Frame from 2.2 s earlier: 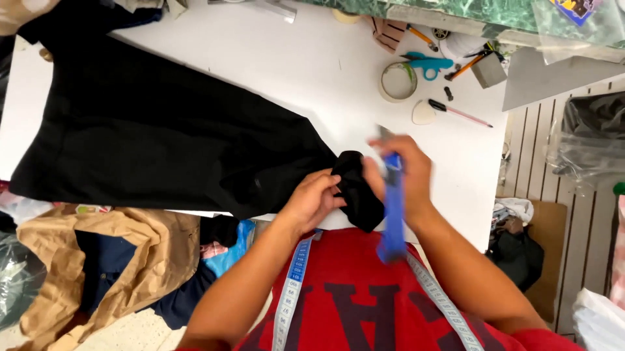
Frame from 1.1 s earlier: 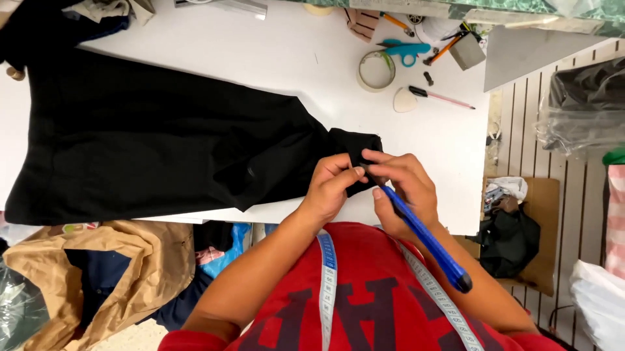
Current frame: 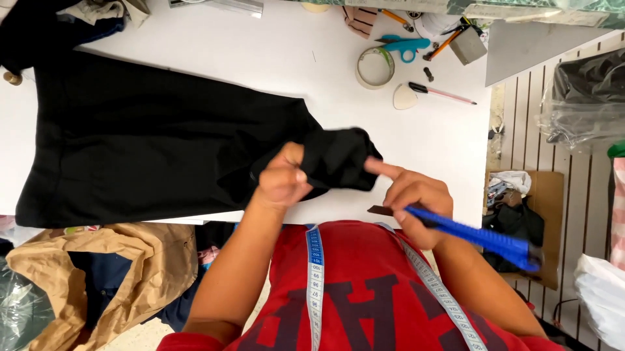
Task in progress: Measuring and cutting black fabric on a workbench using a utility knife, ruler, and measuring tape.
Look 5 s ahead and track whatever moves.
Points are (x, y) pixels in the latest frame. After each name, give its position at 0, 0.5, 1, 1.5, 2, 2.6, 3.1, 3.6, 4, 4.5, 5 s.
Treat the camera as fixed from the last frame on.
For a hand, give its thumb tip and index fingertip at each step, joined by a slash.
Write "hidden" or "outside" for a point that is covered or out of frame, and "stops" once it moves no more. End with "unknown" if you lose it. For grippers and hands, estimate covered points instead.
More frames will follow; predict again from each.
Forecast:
blue utility knife: (459, 231) (446, 190) (386, 197) (403, 199) (417, 230) (421, 236) (417, 240) (423, 232) (418, 197) (404, 188) (433, 176)
left hand: (304, 181)/(306, 181) (322, 181)/(326, 186) (346, 179)/(331, 200) (330, 183)/(332, 197) (353, 169)/(360, 179) (345, 180)/(348, 195) (337, 186)/(338, 200) (314, 192)/(318, 204) (308, 179)/(308, 185) (353, 175)/(345, 195) (328, 158)/(334, 165)
right hand: (396, 215)/(395, 213) (423, 152)/(412, 152) (348, 160)/(366, 163) (355, 168)/(373, 155) (373, 188)/(381, 176) (378, 197)/(382, 196) (372, 198)/(375, 195) (370, 198)/(376, 193) (378, 161)/(386, 153) (351, 166)/(366, 157) (376, 153)/(394, 139)

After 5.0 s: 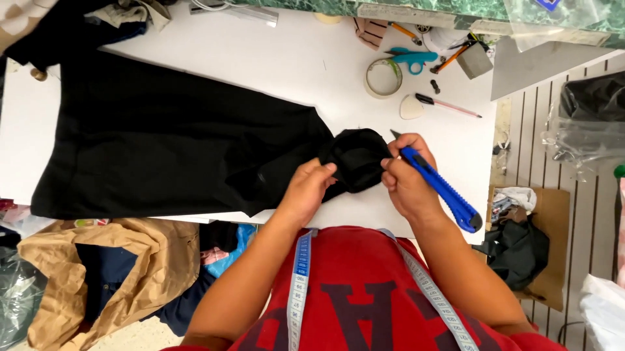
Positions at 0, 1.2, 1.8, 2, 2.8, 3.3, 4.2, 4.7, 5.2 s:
black trousers: (199, 145) (189, 145) (199, 153) (202, 151) (198, 152) (203, 156) (195, 144) (186, 146) (188, 146)
blue utility knife: (438, 183) (407, 48) stops
left hand: (336, 164)/(341, 170) (267, 172)/(258, 148) (248, 170)/(240, 143) (250, 171)/(243, 142) (287, 151)/(282, 124) (330, 167)/(325, 149) (350, 190)/(355, 195) (334, 170)/(330, 146) (333, 176)/(331, 184)
right hand: (383, 160)/(401, 147) (389, 117)/(412, 92) (432, 162)/(451, 156) (411, 185)/(416, 186) (438, 232)/(446, 211) (395, 224)/(411, 163) (369, 176)/(358, 158) (345, 185)/(355, 151) (351, 197)/(340, 160)

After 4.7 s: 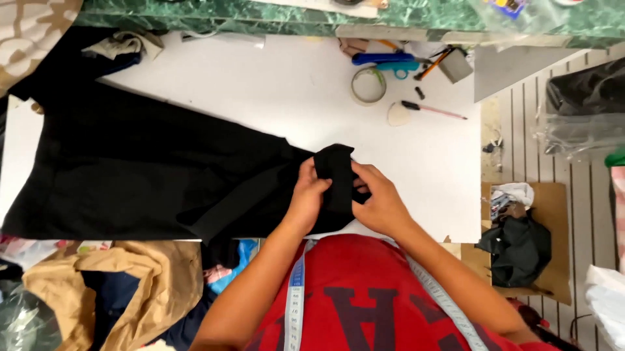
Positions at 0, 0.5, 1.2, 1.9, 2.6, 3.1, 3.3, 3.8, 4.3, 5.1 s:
black trousers: (186, 171) (188, 170) (184, 171) (182, 168) (182, 177) (185, 174) (189, 174) (193, 170) (196, 172) (200, 184)
blue utility knife: (389, 59) (389, 59) (381, 60) (452, 162) (417, 244) (452, 224) (421, 164) (315, 53) stops
left hand: (329, 183)/(324, 160) (328, 189)/(327, 197) (326, 197)/(328, 210) (336, 191)/(337, 202) (339, 206)/(339, 221) (332, 222)/(330, 228) (361, 211)/(360, 183) (265, 173)/(253, 153) (243, 158)/(222, 136) (331, 208)/(323, 181)
right hand: (340, 197)/(348, 164) (347, 208)/(334, 174) (399, 74)/(389, 48) (390, 173)/(394, 172) (358, 211)/(365, 212) (414, 192)/(401, 187) (390, 159)/(403, 167) (366, 180)/(391, 157) (481, 165)/(481, 160) (428, 181)/(443, 169)

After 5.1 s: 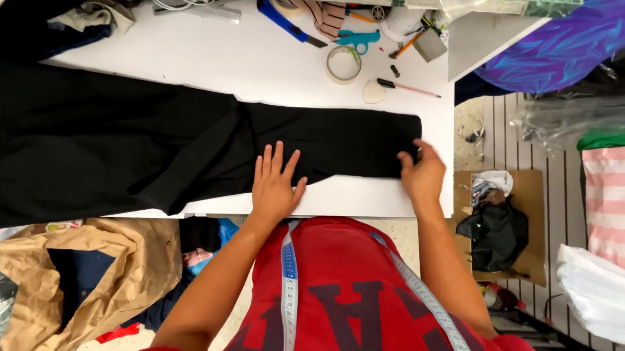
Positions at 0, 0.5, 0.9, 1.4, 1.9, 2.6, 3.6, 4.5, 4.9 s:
left hand: (305, 178)/(298, 151) (306, 194)/(313, 170) (299, 197)/(312, 180) (329, 171)/(332, 145) (291, 141)/(289, 115) (289, 142)/(275, 110) (201, 183)/(170, 168) (203, 162)/(202, 150) (185, 157)/(176, 131)
right hand: (402, 154)/(416, 142) (403, 162)/(420, 165) (430, 148)/(437, 143) (398, 151)/(390, 139) (404, 139)/(423, 140) (425, 134)/(427, 133) (389, 154)/(409, 133) (370, 127)/(391, 125) (401, 162)/(410, 162)

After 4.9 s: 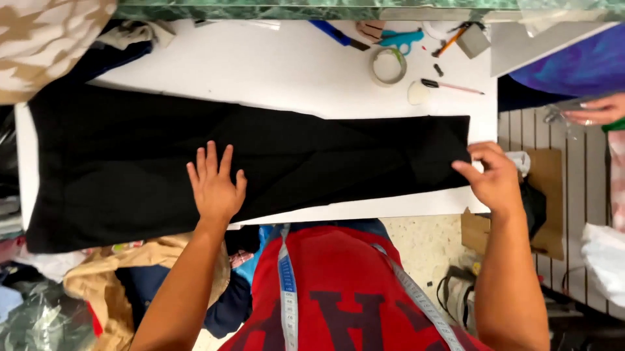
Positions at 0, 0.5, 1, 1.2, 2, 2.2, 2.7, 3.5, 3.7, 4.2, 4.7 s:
black trousers: (239, 164) (250, 161) (278, 165) (281, 162) (284, 167) (290, 167) (283, 168) (275, 168) (271, 167) (270, 171) (281, 173)
left hand: (240, 172)/(229, 146) (251, 167)/(241, 146) (262, 176)/(248, 151) (323, 196)/(314, 173) (310, 193)/(314, 180) (301, 180)/(304, 173) (324, 213)/(328, 212) (375, 202)/(357, 178) (377, 194)/(352, 180) (339, 145)/(332, 136) (370, 144)/(365, 140)
right hand: (456, 163)/(467, 163) (427, 145)/(446, 147) (482, 146)/(480, 138) (457, 193)/(453, 172) (465, 177)/(455, 168) (487, 137)/(482, 128) (496, 170)/(488, 174) (459, 128)/(466, 123) (466, 126)/(471, 113) (490, 127)/(493, 128) (492, 132)/(502, 124)

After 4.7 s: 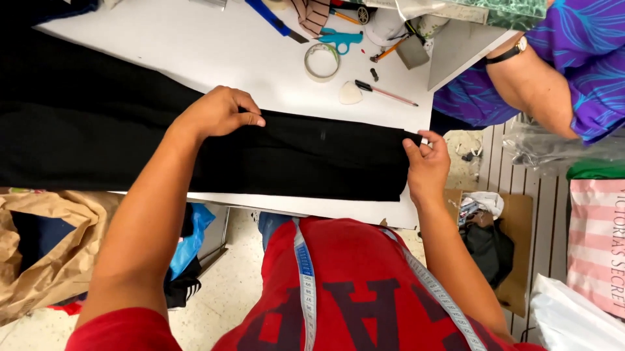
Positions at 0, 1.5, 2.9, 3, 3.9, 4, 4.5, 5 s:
black trousers: (164, 135) (175, 137) (184, 142) (183, 143) (171, 140) (171, 138) (175, 136) (182, 146)
left hand: (263, 124)/(261, 120) (348, 212)/(358, 194) (393, 203)/(401, 191) (391, 204)/(401, 191) (393, 148)/(395, 136) (394, 146)/(396, 141) (417, 151)/(415, 155) (384, 169)/(385, 156)
right hand: (412, 145)/(424, 138) (401, 188)/(418, 159) (402, 134)/(407, 128) (405, 130)/(409, 127) (401, 165)/(426, 142) (396, 167)/(432, 133) (405, 164)/(417, 161) (399, 156)/(410, 139)

